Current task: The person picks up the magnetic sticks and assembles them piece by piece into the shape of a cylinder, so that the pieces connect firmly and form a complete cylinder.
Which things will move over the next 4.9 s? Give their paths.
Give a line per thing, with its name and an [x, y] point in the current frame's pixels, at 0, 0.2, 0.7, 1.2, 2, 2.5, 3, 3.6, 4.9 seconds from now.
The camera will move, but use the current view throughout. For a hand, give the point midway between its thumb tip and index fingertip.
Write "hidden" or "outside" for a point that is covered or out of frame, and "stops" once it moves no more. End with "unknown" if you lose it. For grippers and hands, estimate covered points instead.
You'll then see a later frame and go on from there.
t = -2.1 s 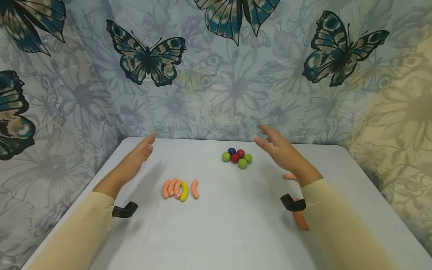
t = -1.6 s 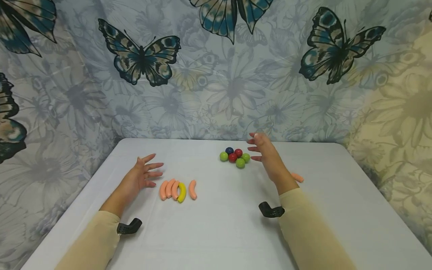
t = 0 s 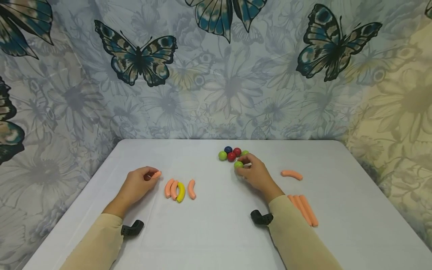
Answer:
green magnetic ball: [238, 166] [239, 165] [245, 166] [243, 173] [239, 183] [237, 185] [242, 183] [243, 193] [244, 195]
curved peach magnetic stick: [156, 176] [158, 172] [179, 168] [204, 176] [222, 186] [226, 186] [228, 183] [234, 182] [240, 180]
left hand: [164, 176] [166, 172] [189, 168] [215, 178] [232, 188] [232, 185] [216, 160] [196, 146] [221, 141]
right hand: [243, 166] [244, 165] [248, 167] [246, 173] [243, 184] [240, 186] [245, 184] [246, 187] [247, 181]

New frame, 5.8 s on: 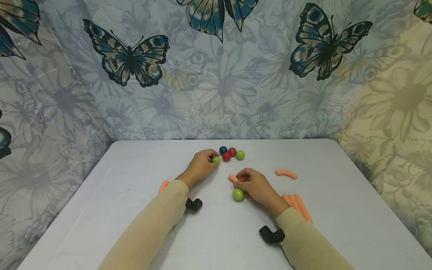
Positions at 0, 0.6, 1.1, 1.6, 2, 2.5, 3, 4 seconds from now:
green magnetic ball: [216, 159] [217, 178] [221, 185] [223, 183] [227, 179] stops
left hand: [224, 160] [224, 178] [228, 186] [223, 176] [210, 161] [188, 154] [166, 158] [168, 181]

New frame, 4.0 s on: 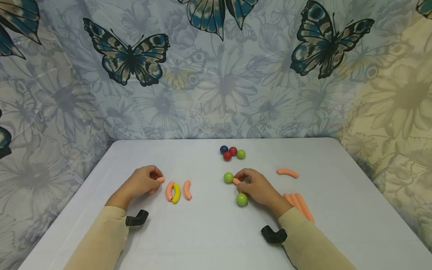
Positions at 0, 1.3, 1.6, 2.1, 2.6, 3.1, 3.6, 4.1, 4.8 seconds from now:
green magnetic ball: [242, 200] [242, 199] [242, 199] [241, 199] [242, 200] [242, 200] [233, 209] [234, 209] [231, 203]
green magnetic ball: [229, 178] [229, 177] [229, 177] [229, 178] [229, 178] [228, 178] [231, 182] [236, 183] [239, 180]
curved peach magnetic stick: [238, 183] [238, 183] [239, 183] [238, 183] [238, 183] [238, 183] [240, 197] stops
curved peach magnetic stick: [157, 183] [175, 170] [188, 174] [210, 180] [218, 181] [219, 180] [220, 182] [222, 181] [225, 176]
left hand: [169, 181] [185, 168] [198, 174] [219, 182] [224, 184] [224, 183] [228, 183] [221, 168] [190, 152]

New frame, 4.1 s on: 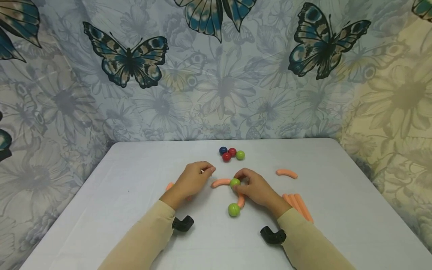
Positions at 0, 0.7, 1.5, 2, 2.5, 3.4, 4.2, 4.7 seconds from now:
green magnetic ball: [234, 210] [231, 205] [231, 205] [231, 205] [231, 205] [248, 209] stops
green magnetic ball: [235, 184] [238, 181] [238, 181] [238, 181] [238, 181] [250, 182] stops
green magnetic ball: [240, 155] [240, 155] [240, 155] [240, 155] [240, 155] [240, 155] [243, 156] [216, 146]
curved peach magnetic stick: [242, 199] [241, 198] [241, 198] [241, 198] [241, 198] [257, 199] stops
curved peach magnetic stick: [221, 182] [224, 178] [224, 177] [225, 177] [224, 177] [236, 180] stops
left hand: [220, 170] [189, 153] [177, 178] [180, 181] [195, 163] [243, 150] [250, 157] [225, 146]
right hand: [239, 184] [240, 182] [240, 182] [240, 182] [240, 182] [252, 186] stops

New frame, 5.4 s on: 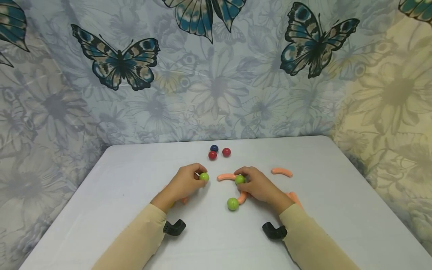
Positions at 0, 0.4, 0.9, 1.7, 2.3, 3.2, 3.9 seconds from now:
green magnetic ball: [232, 204] [230, 205] [229, 205] [224, 207] [222, 204] [220, 204] [218, 205]
green magnetic ball: [204, 177] [211, 181] [211, 182] [213, 180] stops
curved peach magnetic stick: [243, 197] [240, 197] [239, 198] [238, 200] [236, 200] [235, 201] [233, 202]
curved peach magnetic stick: [163, 195] [163, 195] [163, 195] [163, 195] [163, 196] [156, 182] [187, 182]
left hand: [212, 177] [217, 182] [213, 175] [166, 152] [170, 184] [165, 178] [195, 180]
right hand: [242, 182] [238, 182] [239, 184] [241, 186] [241, 185] [241, 187] [232, 189]

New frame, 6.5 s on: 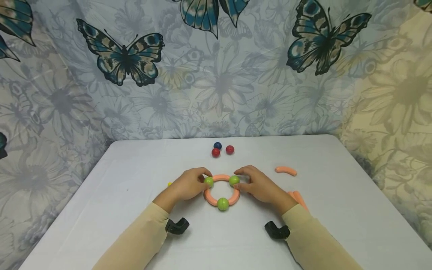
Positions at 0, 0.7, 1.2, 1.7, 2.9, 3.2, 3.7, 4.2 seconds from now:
green magnetic ball: [223, 204] [237, 208] [235, 204] [230, 196] stops
green magnetic ball: [234, 181] [231, 182] [228, 179] [222, 174] stops
green magnetic ball: [209, 182] [210, 196] [208, 194] [204, 189] stops
curved peach magnetic stick: [235, 197] [241, 193] [238, 190] [233, 183] stops
curved peach magnetic stick: [221, 178] [218, 184] [216, 182] [211, 177] stops
curved peach magnetic stick: [209, 198] [219, 210] [218, 207] [214, 200] stops
straight peach magnetic stick: [302, 203] [302, 203] [302, 203] [302, 203] [291, 185] [282, 176] [264, 175] [237, 165]
left hand: [217, 182] [217, 196] [215, 194] [210, 189] stops
right hand: [240, 180] [257, 161] [304, 170] [303, 186] [301, 175] [295, 168] [275, 172] [248, 163]

